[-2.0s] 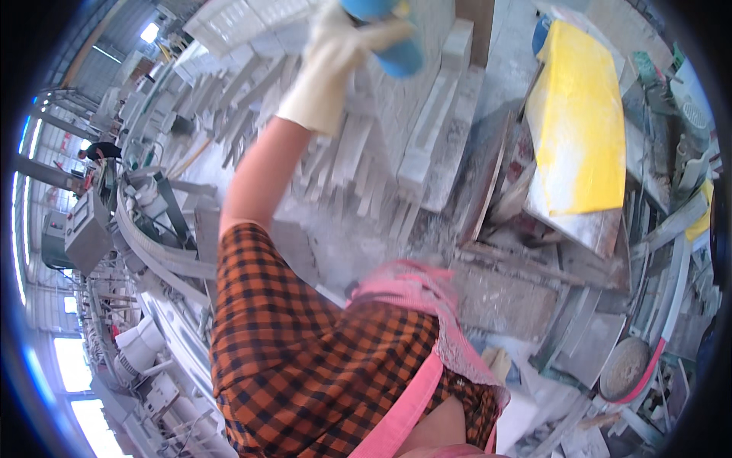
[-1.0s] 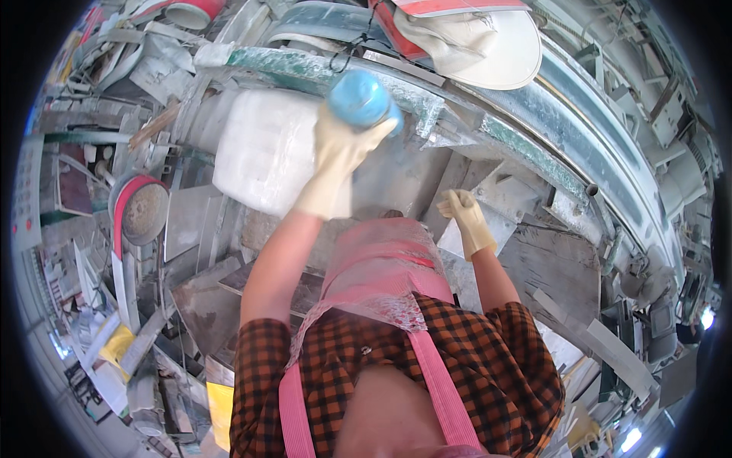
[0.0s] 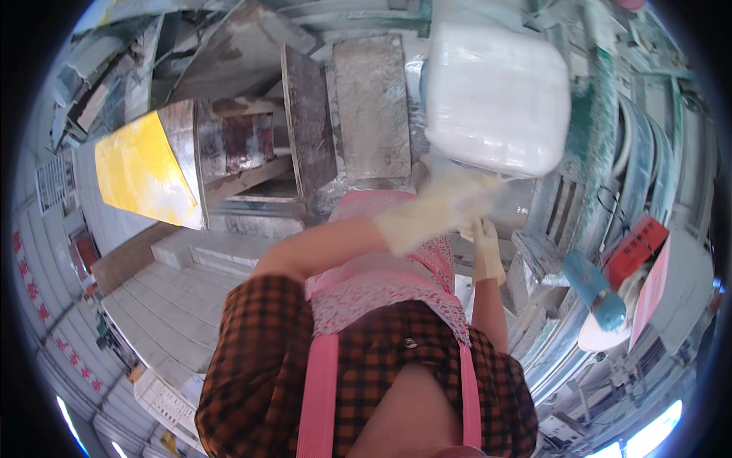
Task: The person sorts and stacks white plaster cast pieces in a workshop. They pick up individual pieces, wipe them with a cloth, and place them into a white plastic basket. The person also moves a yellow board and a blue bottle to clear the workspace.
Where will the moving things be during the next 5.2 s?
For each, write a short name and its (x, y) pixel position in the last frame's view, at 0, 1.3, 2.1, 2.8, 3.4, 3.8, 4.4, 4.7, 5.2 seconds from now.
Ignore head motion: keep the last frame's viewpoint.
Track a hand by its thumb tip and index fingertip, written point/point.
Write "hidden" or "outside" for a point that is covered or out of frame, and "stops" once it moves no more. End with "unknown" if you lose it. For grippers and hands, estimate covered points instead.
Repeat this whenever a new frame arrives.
stack of thin grey-brown boards: (372, 106) (375, 134) (340, 161) (364, 138) (336, 207) (338, 337) (336, 420) (339, 424) (361, 430)
left hand: (483, 203)/(495, 185) (348, 178)/(346, 180) (292, 208)/(295, 212) (278, 150)/(279, 158) (410, 319)/(416, 311) (424, 333)/(428, 322) outside outside outside
right hand: (476, 215)/(469, 213) (404, 150)/(408, 155) (407, 146)/(406, 143) (336, 143)/(325, 124) (316, 222)/(307, 218) (325, 345)/(318, 341) (328, 420)/(328, 419) (340, 422)/(338, 420) (363, 432)/(362, 429)

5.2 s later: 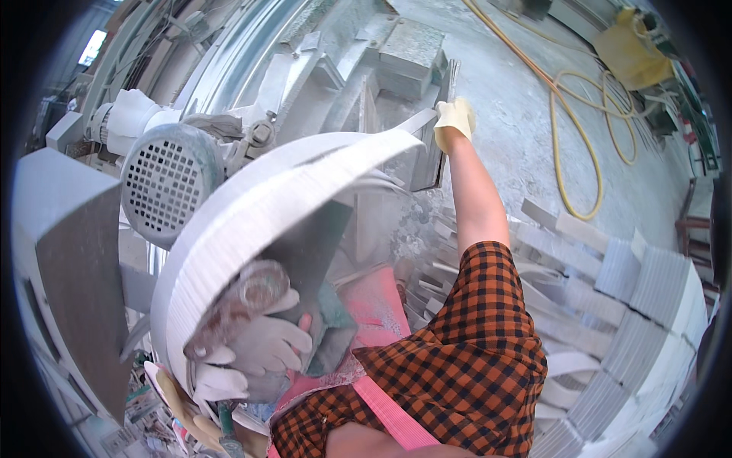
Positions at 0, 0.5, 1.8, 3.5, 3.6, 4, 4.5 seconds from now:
stack of thin grey-brown boards: (433, 140) (389, 78) hidden hidden hidden hidden hidden
left hand: (196, 420)/(160, 381) (213, 428)/(181, 402) (215, 441)/(196, 431) (352, 436)/(359, 432) (356, 437)/(362, 433) (383, 435)/(389, 430) (373, 438)/(380, 430)
right hand: (439, 105)/(443, 108) (384, 88)/(395, 78) (403, 253)/(403, 249) (210, 338)/(212, 329) (211, 344)/(213, 335) (225, 398)/(229, 392) outside/(256, 456)

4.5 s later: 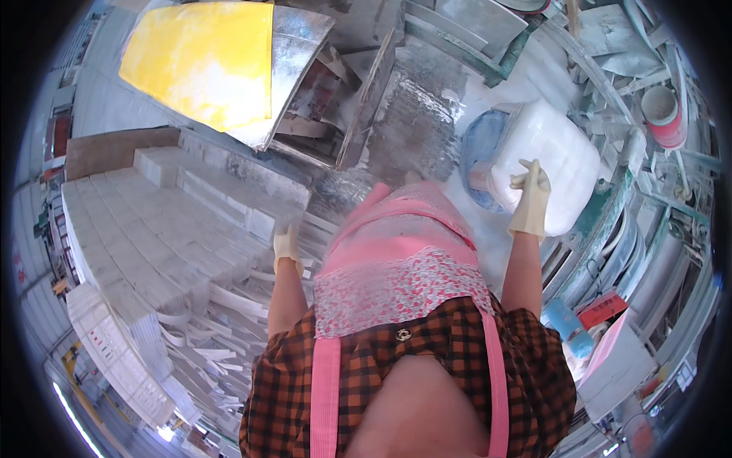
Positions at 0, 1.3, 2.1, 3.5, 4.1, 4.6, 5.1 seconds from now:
left hand: (293, 222)/(292, 223) (286, 206)/(283, 210) (331, 144)/(328, 151) (356, 131)/(357, 134) (348, 140)/(349, 142) (337, 259)/(343, 264) (320, 252)/(324, 251)
right hand: (535, 165)/(520, 164) (514, 127)/(498, 130) (548, 202)/(535, 198) (534, 259)/(524, 252) (548, 154)/(534, 155) (454, 76)/(450, 88) (479, 105)/(478, 114)

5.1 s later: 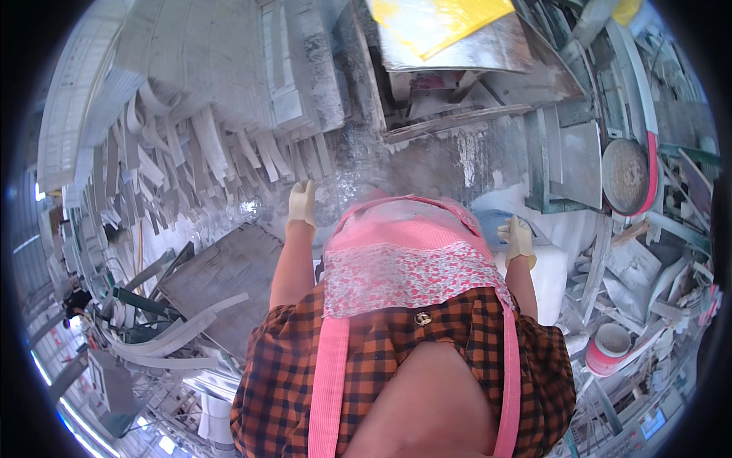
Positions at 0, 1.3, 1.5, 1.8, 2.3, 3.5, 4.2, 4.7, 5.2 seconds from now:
left hand: (313, 182)/(313, 184) (301, 228)/(305, 232) (305, 240)/(308, 244) (313, 267)/(318, 267) (258, 291)/(266, 286) (468, 392)/(436, 394) (443, 381)/(469, 390) (434, 390)/(467, 398) (475, 354)/(483, 351)
right hand: (515, 215)/(507, 219) (468, 134)/(472, 140) (438, 115)/(445, 129) (387, 112)/(398, 120) (251, 148)/(266, 145) (256, 342)/(275, 335) (323, 425)/(348, 417) (345, 402)/(340, 393) (313, 394)/(318, 390)

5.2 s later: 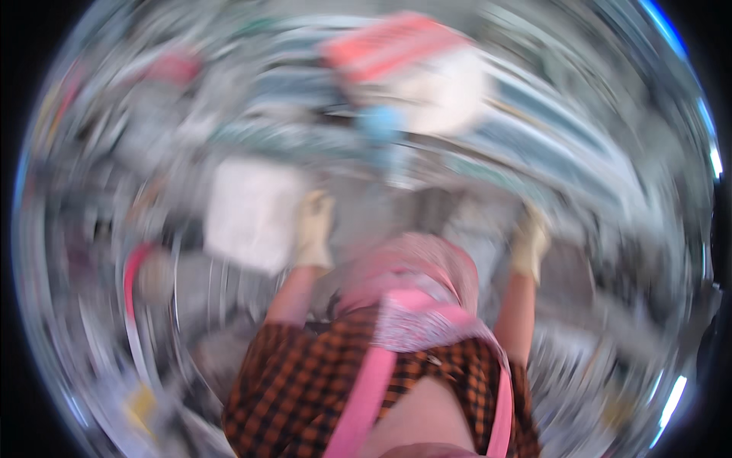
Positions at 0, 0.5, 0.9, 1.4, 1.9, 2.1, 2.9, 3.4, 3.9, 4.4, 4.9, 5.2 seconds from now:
left hand: (330, 198)/(321, 191) (271, 312)/(274, 310) (230, 402)/(230, 392) (185, 398)/(181, 387) (162, 361)/(159, 364) (164, 356)/(164, 353) (158, 350)/(160, 345) (167, 365)/(163, 357) (175, 372)/(176, 369) (156, 359)/(158, 358) (164, 344)/(164, 340) (164, 344)/(164, 344)
right hand: (531, 213)/(525, 208) (427, 192)/(418, 202) (250, 235)/(254, 244) (158, 320)/(162, 320) (159, 346)/(160, 346) (160, 349)/(162, 351) (161, 343)/(164, 347) (157, 341)/(161, 348) (158, 354)/(159, 363) (158, 340)/(164, 342) (152, 334)/(154, 338) (153, 354)/(158, 357)

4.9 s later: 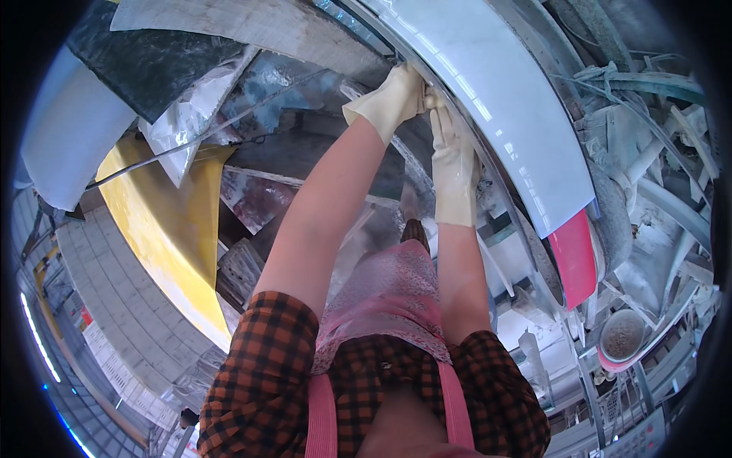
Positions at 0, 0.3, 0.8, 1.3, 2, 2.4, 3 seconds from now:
left hand: (429, 65)/(437, 67) (429, 78)/(430, 67) (419, 80)/(421, 67) (408, 90)/(401, 107) (183, 280)/(197, 228) (190, 336)/(187, 309) (320, 368)/(322, 364)
right hand: (475, 120)/(461, 98) (430, 95)/(412, 83) (462, 66)/(440, 61) (423, 83)/(409, 102) (208, 255)/(208, 234) (195, 320)/(197, 310) (197, 349)/(195, 344)

